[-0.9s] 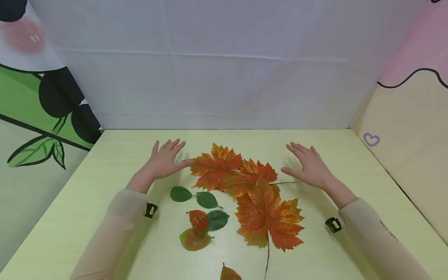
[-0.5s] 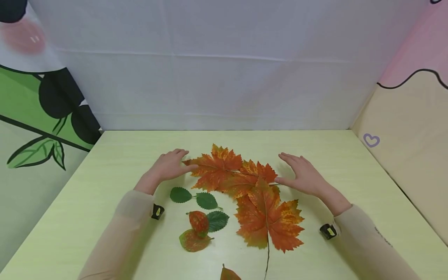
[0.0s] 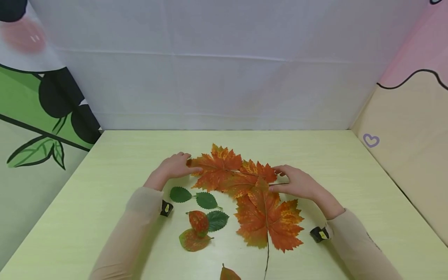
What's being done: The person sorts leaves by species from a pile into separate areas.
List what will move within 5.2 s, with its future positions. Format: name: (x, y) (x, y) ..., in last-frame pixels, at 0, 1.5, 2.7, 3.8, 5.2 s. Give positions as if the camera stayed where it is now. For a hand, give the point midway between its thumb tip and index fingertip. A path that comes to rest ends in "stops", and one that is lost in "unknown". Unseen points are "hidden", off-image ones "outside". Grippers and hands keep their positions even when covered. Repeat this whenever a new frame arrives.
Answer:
orange maple leaf: (217, 168) (216, 167) (201, 152) (175, 143) (144, 133)
left hand: (190, 163) (188, 167) (170, 140) (150, 123) (134, 103)
right hand: (264, 178) (264, 191) (262, 191) stops

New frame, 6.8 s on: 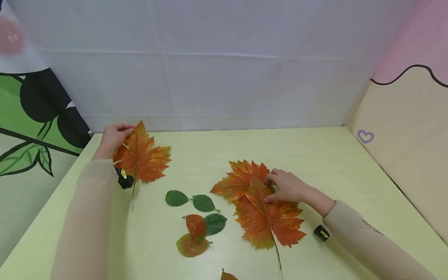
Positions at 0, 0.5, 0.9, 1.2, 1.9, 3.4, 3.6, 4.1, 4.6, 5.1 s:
left hand: (129, 129) (131, 134) (132, 136) (133, 139) (131, 141) (151, 143) (159, 147) (182, 158) (208, 176) (215, 183)

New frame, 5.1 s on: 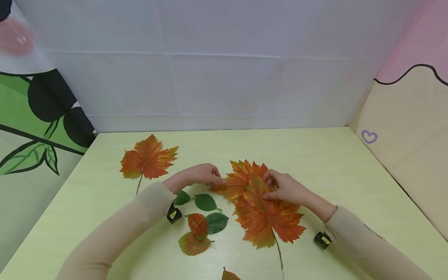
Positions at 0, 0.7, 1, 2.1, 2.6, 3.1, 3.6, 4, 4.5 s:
orange maple leaf: (241, 179) (239, 178) (239, 176) (234, 162) (230, 156) (223, 151) (213, 147) (207, 143) (195, 136)
left hand: (216, 183) (214, 177) (214, 175) (209, 160) (201, 150) (194, 145) (187, 136) (185, 125) (179, 114)

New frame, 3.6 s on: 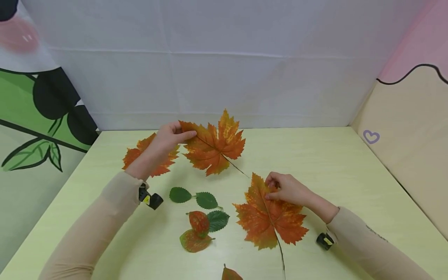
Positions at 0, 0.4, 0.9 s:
orange maple leaf: (214, 145) (208, 142) (197, 135)
left hand: (189, 134) (187, 124) (181, 112)

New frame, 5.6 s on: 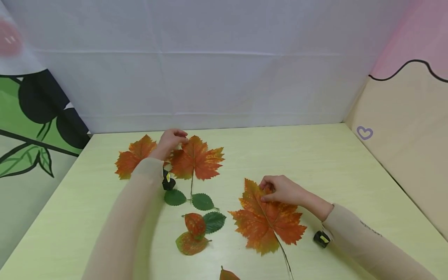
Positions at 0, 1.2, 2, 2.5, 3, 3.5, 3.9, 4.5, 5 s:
orange maple leaf: (267, 218) (267, 218) (267, 218) (266, 216) (266, 213) (266, 202) (268, 190) (260, 167) (256, 150)
left hand: (182, 138) (176, 163) (167, 179) (169, 186) (166, 194) stops
right hand: (254, 195) (254, 194) (255, 196) (256, 195) (256, 193) (258, 182) (259, 170) (255, 149) (253, 131)

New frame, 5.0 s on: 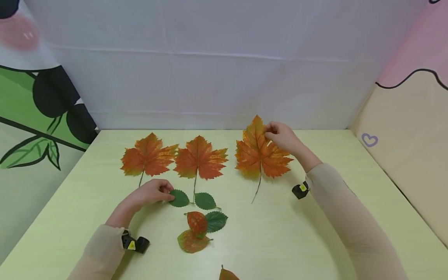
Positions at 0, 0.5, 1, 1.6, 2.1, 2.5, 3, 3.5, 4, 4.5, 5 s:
orange maple leaf: (260, 152) (248, 145) (244, 149) (242, 152) stops
right hand: (257, 133) (246, 129) (240, 131) (240, 137) (240, 140) (241, 140) (248, 141) (252, 157) (252, 175) (241, 219) (232, 263)

